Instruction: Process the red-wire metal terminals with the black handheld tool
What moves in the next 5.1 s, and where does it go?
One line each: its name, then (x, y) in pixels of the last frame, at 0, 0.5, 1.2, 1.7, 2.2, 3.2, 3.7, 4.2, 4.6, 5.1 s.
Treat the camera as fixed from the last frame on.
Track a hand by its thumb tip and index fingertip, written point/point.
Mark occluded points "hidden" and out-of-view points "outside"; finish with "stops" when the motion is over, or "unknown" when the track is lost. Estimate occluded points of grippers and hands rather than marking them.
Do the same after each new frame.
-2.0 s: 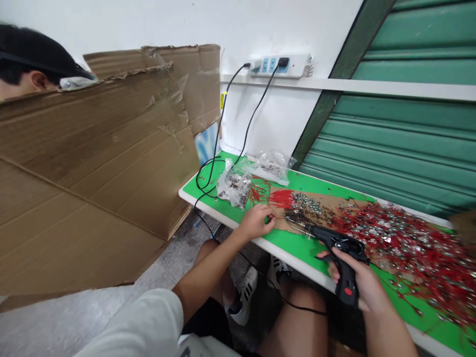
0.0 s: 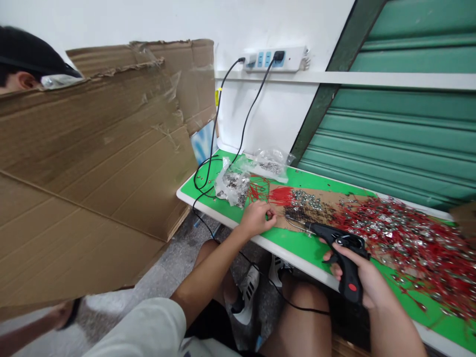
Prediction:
black soldering gun: (346, 252) (347, 251) (347, 251) (356, 254) (365, 261) (395, 269) (396, 264) stops
red wire with metal terminal: (280, 216) (280, 216) (281, 215) (283, 215) (283, 215) (283, 213) (336, 214) hidden hidden hidden
left hand: (274, 216)/(273, 217) (274, 216)/(272, 217) (275, 216)/(273, 217) (275, 217)/(274, 217) (275, 217)/(274, 218) (276, 214)/(275, 214) (338, 214)/(335, 213) (321, 199)/(318, 199) stops
right hand: (329, 242)/(324, 242) (329, 241)/(324, 240) (329, 242)/(321, 240) (351, 249)/(337, 248) (359, 252)/(344, 243) (400, 267)/(378, 253) (401, 265)/(382, 249) (401, 264)/(379, 249) (406, 267)/(384, 250) (404, 267)/(382, 250)

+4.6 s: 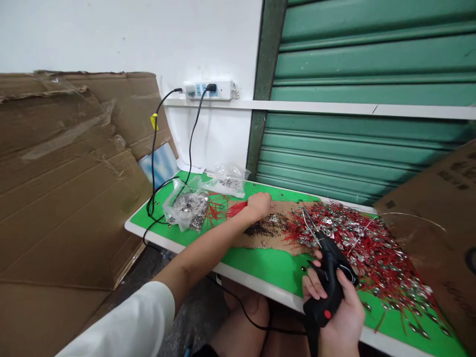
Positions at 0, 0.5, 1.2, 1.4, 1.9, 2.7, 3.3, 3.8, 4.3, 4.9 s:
black soldering gun: (331, 266) (331, 263) (324, 265) (321, 266) (318, 265) (311, 257) (300, 258) (290, 259) (287, 257) (285, 257)
red wire with metal terminal: hidden hidden hidden hidden (239, 211) (236, 226) (236, 228) (236, 229) (237, 232) (237, 233)
left hand: (273, 210)/(270, 207) (274, 211)/(269, 208) (251, 230)/(250, 229) (247, 231)/(245, 230) (235, 212)/(236, 213) (231, 229)/(233, 230) (233, 231)/(233, 231) (233, 231)/(232, 232) (232, 235)/(231, 237) (232, 234)/(230, 237)
right hand: (336, 268)/(321, 253) (334, 267)/(319, 254) (327, 266)/(314, 252) (324, 268)/(310, 253) (320, 264)/(308, 253) (308, 260)/(307, 245) unknown

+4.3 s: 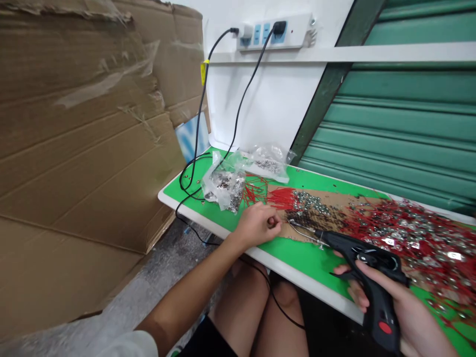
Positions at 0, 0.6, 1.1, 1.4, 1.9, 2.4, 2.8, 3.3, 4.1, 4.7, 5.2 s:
black soldering gun: (367, 266) (364, 265) (364, 264) (364, 264) (366, 264) (375, 267) (397, 266) (426, 279) (439, 280) stops
left hand: (277, 224)/(276, 227) (277, 224)/(275, 227) (277, 223)/(276, 225) (277, 222)/(275, 225) (278, 222)/(276, 225) (277, 223)/(277, 225) (278, 223)/(277, 225) (279, 224)/(279, 225) (325, 208)/(323, 204) (309, 200)/(308, 202) (291, 222)/(294, 220)
right hand: (352, 260)/(350, 276) (349, 258)/(352, 278) (346, 257)/(350, 278) (348, 258)/(355, 272) (351, 258)/(355, 273) (363, 260)/(356, 263) (390, 261)/(372, 255) (427, 273)/(395, 259) (453, 290)/(407, 259) (453, 289)/(405, 258) (451, 293)/(411, 261)

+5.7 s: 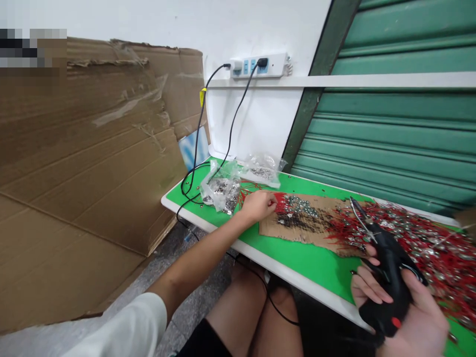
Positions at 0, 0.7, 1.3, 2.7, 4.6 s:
black soldering gun: (390, 265) (384, 262) (347, 255) (338, 255) hidden
red wire with metal terminal: (276, 202) (272, 207) (271, 215) (271, 220) (271, 221)
left hand: (272, 204)/(272, 208) (272, 211)/(273, 205) (264, 215)/(268, 213) (265, 221)/(264, 221) (265, 221)/(264, 222)
right hand: (398, 270)/(371, 248) (389, 270)/(368, 251) (336, 255)/(326, 261) (326, 248)/(323, 252) unknown

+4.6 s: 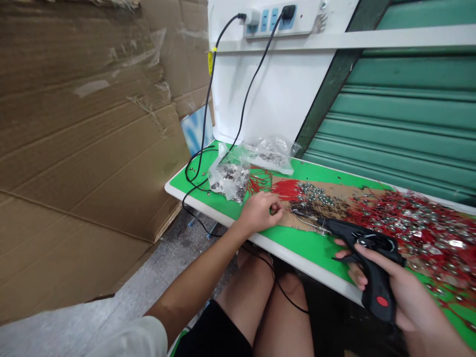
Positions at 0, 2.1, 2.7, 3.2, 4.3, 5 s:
black soldering gun: hidden (405, 258) (410, 265) (449, 273) (443, 273) (441, 271)
red wire with metal terminal: (286, 210) (289, 209) (288, 210) (364, 216) hidden hidden
left hand: (280, 211)/(278, 211) (282, 211)/(280, 212) (282, 212)/(282, 212) (364, 219)/(353, 212) (320, 186)/(316, 188) (302, 208)/(307, 208)

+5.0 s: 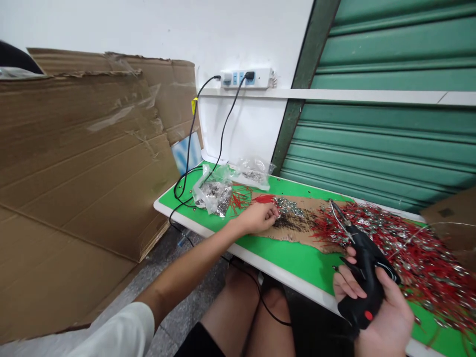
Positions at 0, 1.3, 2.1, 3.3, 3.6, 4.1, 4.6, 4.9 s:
black soldering gun: (367, 263) (358, 261) (340, 253) (318, 250) stops
red wire with metal terminal: hidden (266, 198) (264, 217) stops
left hand: (273, 218)/(277, 218) (265, 200)/(264, 200) (260, 221)/(260, 221) stops
right hand: (376, 266)/(353, 252) (367, 263)/(347, 251) (335, 252)/(324, 246) (307, 245)/(308, 252) (307, 246)/(307, 247) (309, 246)/(310, 248) (308, 247)/(309, 248) (309, 249)/(314, 253)

